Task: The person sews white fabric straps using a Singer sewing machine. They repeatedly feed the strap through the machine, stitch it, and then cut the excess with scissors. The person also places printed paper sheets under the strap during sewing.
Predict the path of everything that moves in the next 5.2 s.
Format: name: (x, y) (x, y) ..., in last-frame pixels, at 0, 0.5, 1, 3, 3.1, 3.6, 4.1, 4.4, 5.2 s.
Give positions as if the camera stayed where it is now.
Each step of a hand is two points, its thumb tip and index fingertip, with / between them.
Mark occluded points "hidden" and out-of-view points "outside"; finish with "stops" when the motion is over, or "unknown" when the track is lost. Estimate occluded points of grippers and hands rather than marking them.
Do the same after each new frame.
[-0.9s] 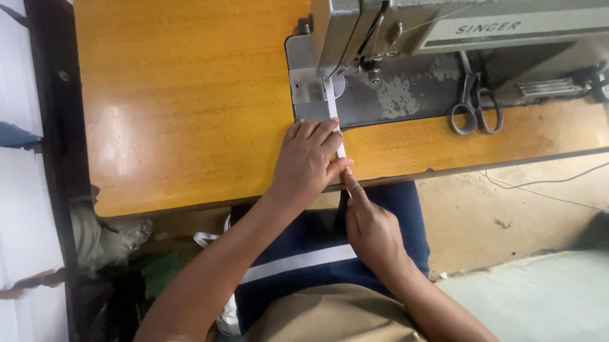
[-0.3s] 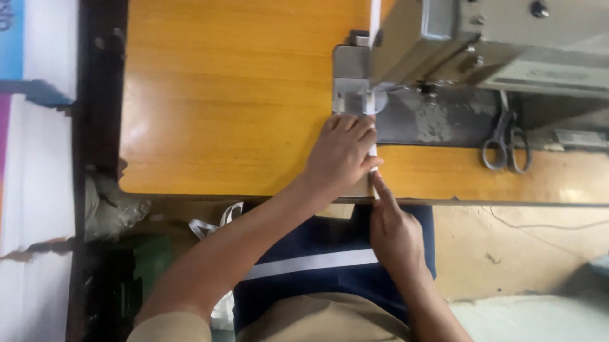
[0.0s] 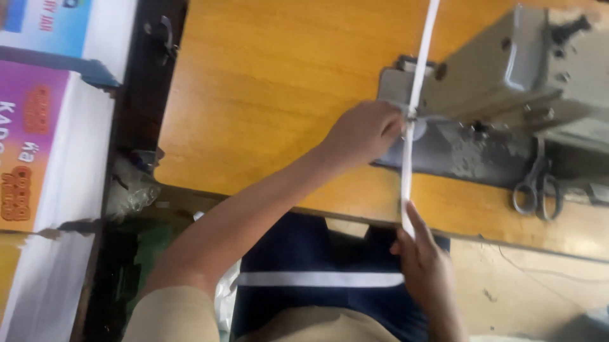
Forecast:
long white fabric strap: (406, 185) (412, 153) (408, 148) (399, 164) (399, 164) (399, 164) (389, 218) (400, 222) (398, 189)
gray-handled scissors: (539, 177) (536, 177) hidden (516, 89) (523, 84) (531, 156) stops
left hand: (400, 122)/(386, 135) (432, 19)/(437, 16) (438, 11)/(435, 28) outside outside (405, 62)/(390, 73) (400, 261)/(390, 260) outside (418, 190)/(417, 159)
right hand: (407, 239)/(405, 216) (524, 190)/(548, 181) (531, 190)/(530, 187) (568, 183)/(571, 160) (545, 186)/(547, 164) (488, 207)/(499, 188) (422, 261)/(427, 231) (417, 245)/(414, 210) (399, 238)/(409, 213)

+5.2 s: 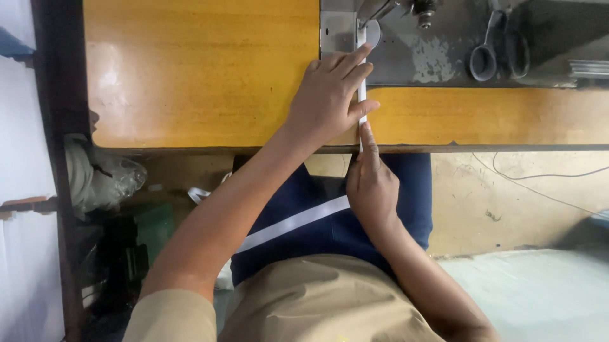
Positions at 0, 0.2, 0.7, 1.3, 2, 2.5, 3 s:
long white fabric strap: (363, 112) (362, 115) (367, 114) (378, 114) (360, 118) (363, 106) (368, 113)
left hand: (376, 104)/(369, 68) (374, 106)/(366, 70) (373, 126)/(366, 92) (373, 136)/(364, 106) (369, 125)/(360, 92) (371, 112)/(362, 77) (332, 122)/(333, 87)
right hand: (364, 159)/(368, 129) (365, 159)/(366, 129) (364, 177)/(367, 140) (371, 176)/(368, 150) (363, 167)/(359, 139) (364, 164)/(360, 130) (364, 171)/(367, 142)

